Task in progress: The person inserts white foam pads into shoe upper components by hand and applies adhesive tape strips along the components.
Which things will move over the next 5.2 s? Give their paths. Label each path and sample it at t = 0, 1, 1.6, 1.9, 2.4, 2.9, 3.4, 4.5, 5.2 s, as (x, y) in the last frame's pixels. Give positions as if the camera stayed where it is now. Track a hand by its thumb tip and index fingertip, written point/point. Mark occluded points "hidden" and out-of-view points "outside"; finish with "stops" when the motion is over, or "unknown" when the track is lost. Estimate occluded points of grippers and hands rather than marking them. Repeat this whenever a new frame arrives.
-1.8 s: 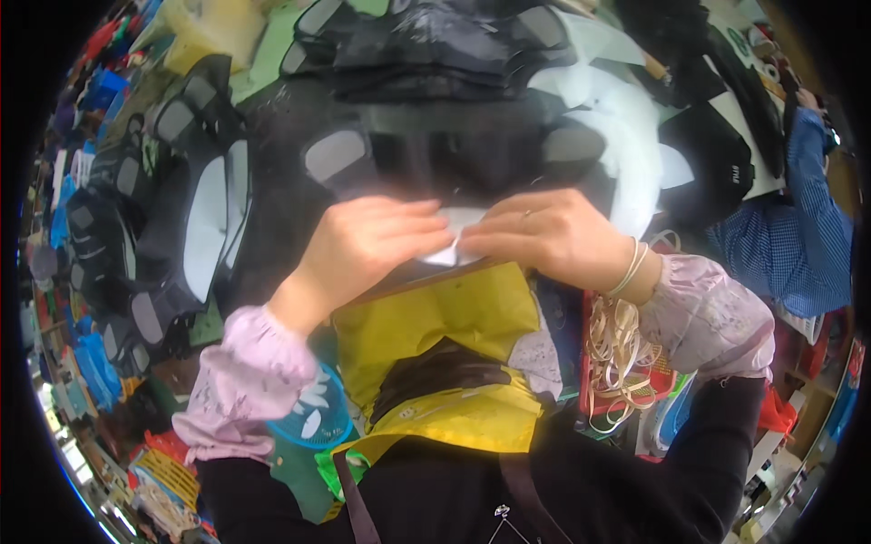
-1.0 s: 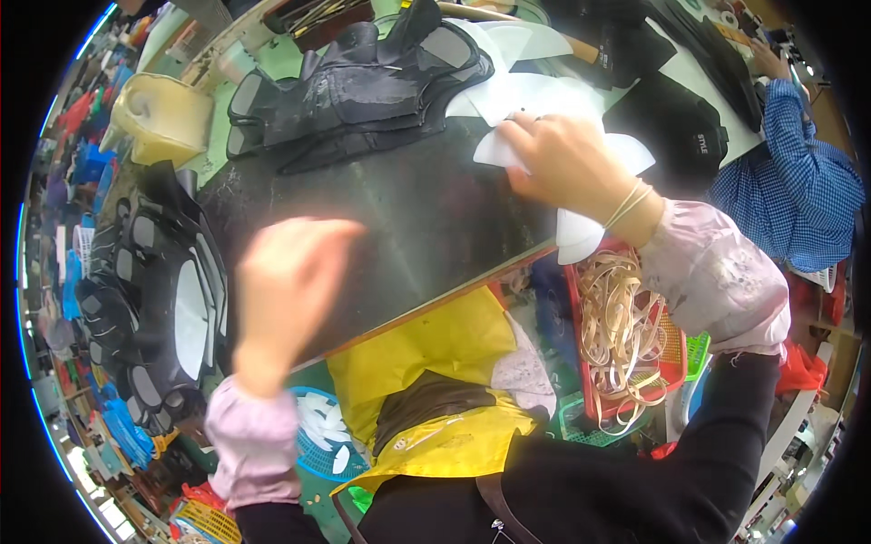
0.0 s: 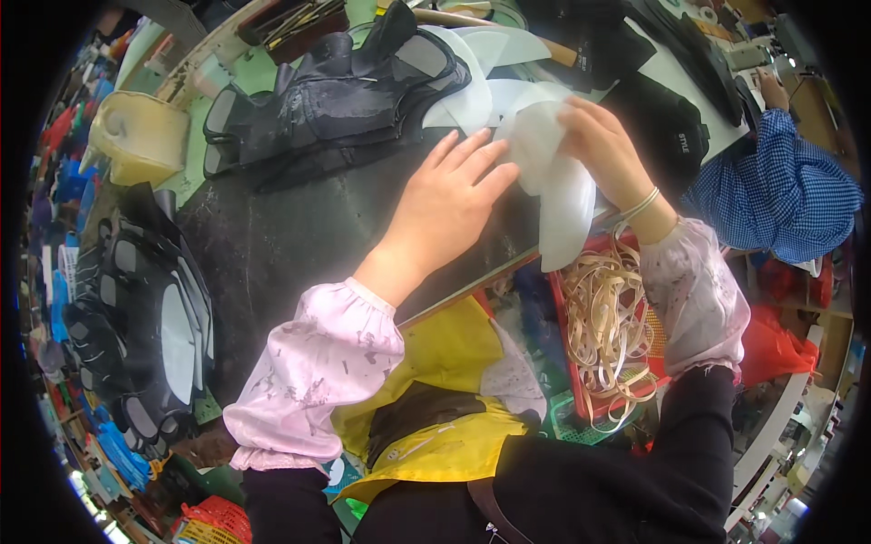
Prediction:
white foam pad: (558, 184) (662, 198) (380, 283) (369, 279) (371, 278) (375, 273) hidden (162, 344) (162, 344)
black shoe upper: (333, 106) (318, 68) (302, 225) (302, 225) (315, 243) (336, 232) (99, 292) (129, 345) (129, 345)
white foam pad: hidden hidden hidden hidden hidden hidden hidden (484, 54) (486, 27)
left hand: (479, 189)/(511, 171) (269, 70)/(274, 39) (332, 252)/(348, 272) (299, 280)/(306, 296) (331, 315)/(338, 280) (348, 290)/(358, 279) (119, 426)/(104, 411) (419, 137)/(439, 106) (438, 96)/(453, 79)
right hand: (556, 120)/(545, 127) (678, 117)/(643, 97) (384, 312)/(374, 226) (420, 248)/(442, 257) (408, 298)/(394, 266) (412, 278)/(386, 266) (540, 159)/(516, 134) (504, 37)/(500, 38) outside

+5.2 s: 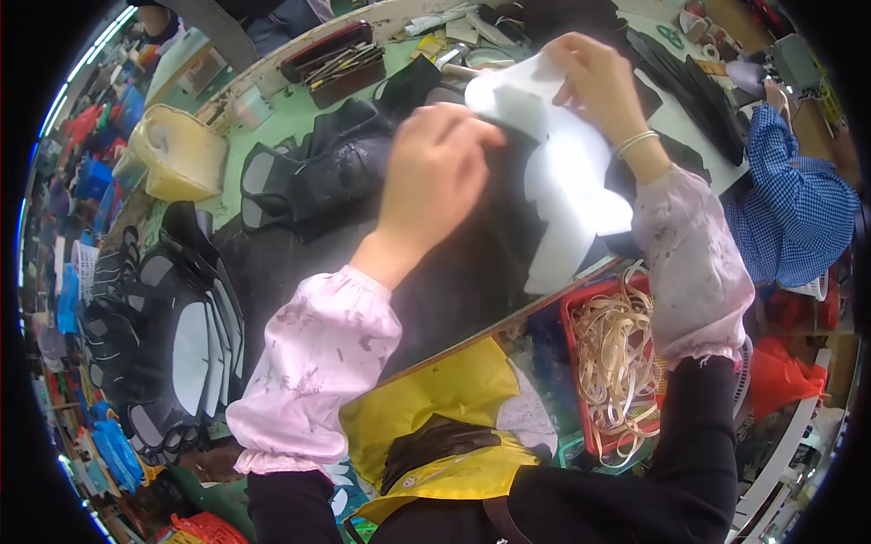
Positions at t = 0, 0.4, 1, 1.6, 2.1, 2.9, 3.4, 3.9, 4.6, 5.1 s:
white foam pad: (517, 88) (546, 65) (572, 49) (605, 31) (546, 88) (378, 301) (399, 314) (363, 299) (396, 317) (251, 321)
black shoe upper: (340, 163) (340, 163) (340, 163) (368, 152) (216, 101) (361, 250) (379, 265) (353, 245) (374, 256) (376, 342)
left hand: (476, 153)/(490, 138) (533, 201)/(524, 155) (533, 165)/(529, 127) (359, 144)/(349, 103) (196, 146)/(184, 106) (311, 313)/(318, 331) (330, 332)/(316, 331) (363, 308)/(358, 268) (380, 333)/(388, 323) (381, 402)/(420, 387)
right hand: (552, 52)/(547, 55) (581, 30)/(573, 25) unknown

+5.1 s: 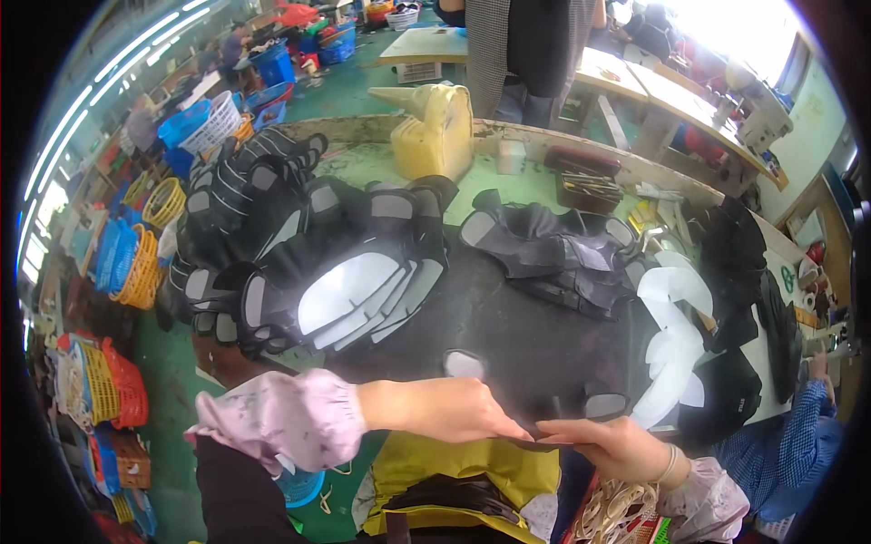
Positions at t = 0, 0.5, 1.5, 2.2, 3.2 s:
white foam pad: (436, 313) (331, 228) (343, 258) stops
black shoe upper: (533, 392) (289, 222) (319, 224) stops
white foam pad: hidden (679, 281) (681, 290) (690, 277) (752, 341)
left hand: (492, 436)/(527, 440) (281, 281)/(300, 257) (625, 354)/(641, 349) (627, 305)/(624, 287) (638, 355)/(618, 336)
right hand: (590, 452)/(546, 426) (659, 338)/(659, 310) (623, 293)/(648, 269) (682, 294)/(693, 289) (765, 379)/(776, 349)

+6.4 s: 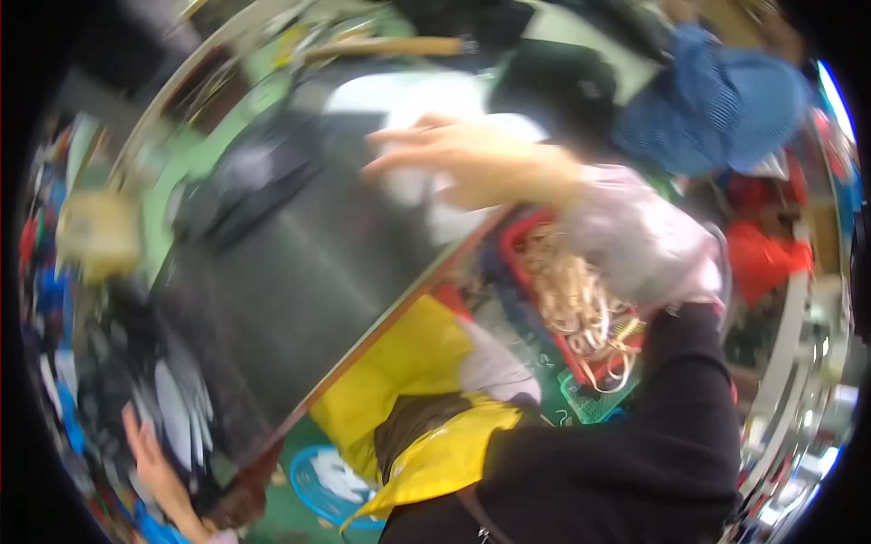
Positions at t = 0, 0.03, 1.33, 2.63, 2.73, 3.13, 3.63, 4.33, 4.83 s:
white foam pad: hidden hidden (432, 99) outside outside (410, 47) outside (286, 295) (293, 305)
black shoe upper: (252, 174) (252, 174) (252, 174) (252, 174) (252, 174) (246, 154) (284, 266) (261, 256) (265, 265)
left hand: (131, 433)/(119, 412) (129, 424)/(118, 405) (372, 93)/(362, 83) (433, 156)/(406, 107) (406, 160)/(388, 107) (199, 168)/(198, 132) (339, 351)/(326, 289) (237, 293)/(246, 302) (243, 316)/(234, 314)
right hand: (444, 184)/(381, 166) (442, 191)/(373, 175) (402, 221)/(381, 142) outside (554, 5)/(536, 2) (447, 74)/(426, 84) (480, 43)/(461, 51) (327, 243)/(358, 253) (352, 255)/(354, 243)

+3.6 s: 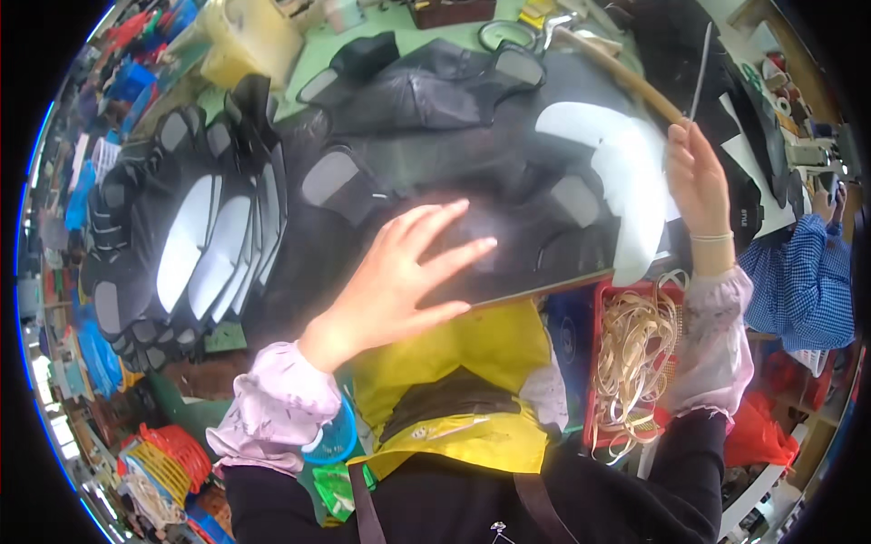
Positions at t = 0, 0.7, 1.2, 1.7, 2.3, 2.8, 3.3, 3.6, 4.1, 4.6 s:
white foam pad: (701, 75) (450, 224) (445, 237) (435, 201) (66, 238) (176, 232) stops
black shoe upper: (449, 197) (439, 175) (437, 186) (444, 213) (129, 92) (146, 215) stops
white foam pad: (585, 126) (585, 126) (585, 126) (585, 126) (585, 126) (573, 124) (653, 117) (722, 69) (684, 111) (469, 226)
black shoe upper: (422, 92) (422, 92) (422, 92) (422, 92) (422, 92) (422, 92) (422, 92) (422, 92) (464, 153) (466, 167)
left hand: (451, 302)/(489, 244) (391, 192)/(388, 206) (376, 216)/(370, 209) (418, 209)/(427, 187) (82, 306)/(71, 270) (510, 241)/(532, 220) (608, 249)/(629, 205) (593, 189)/(619, 152) (455, 229)/(491, 211) (402, 210)/(401, 229)
right hand: (692, 130)/(677, 127) (517, 206)/(530, 231) (515, 228)/(525, 219) (470, 223)/(459, 190) (631, 149)/(623, 108) (589, 141)/(579, 95) (673, 90)/(673, 73) (773, 116)/(771, 95) (732, 150)/(718, 140) (531, 200)/(537, 212)

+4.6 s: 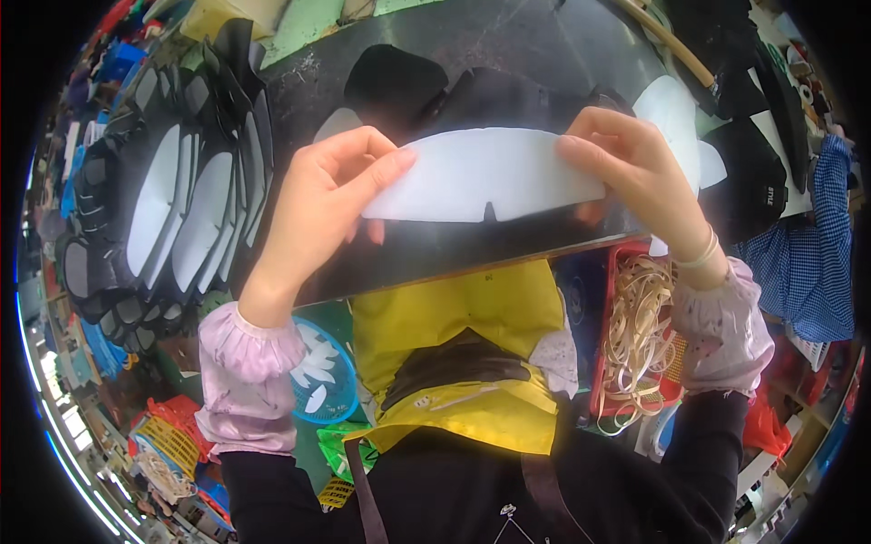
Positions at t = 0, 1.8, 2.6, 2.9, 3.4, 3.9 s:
white foam pad: (483, 174) (68, 225) (217, 188) (217, 195) hidden hidden
black shoe upper: (483, 106) (75, 168) (177, 173) (156, 195) hidden hidden
stack of padded shoe uppers: hidden (191, 215) (212, 183) (189, 206) (159, 71) outside
left hand: (407, 154)/(405, 176) (79, 247)/(73, 223) (191, 219)/(172, 139) (146, 211)/(136, 164) (141, 199)/(131, 106) outside
right hand: (560, 147)/(564, 162) (741, 178)/(738, 158) (553, 360)/(528, 320) (264, 196)/(268, 196) (208, 174)/(212, 139) outside/(364, 31)

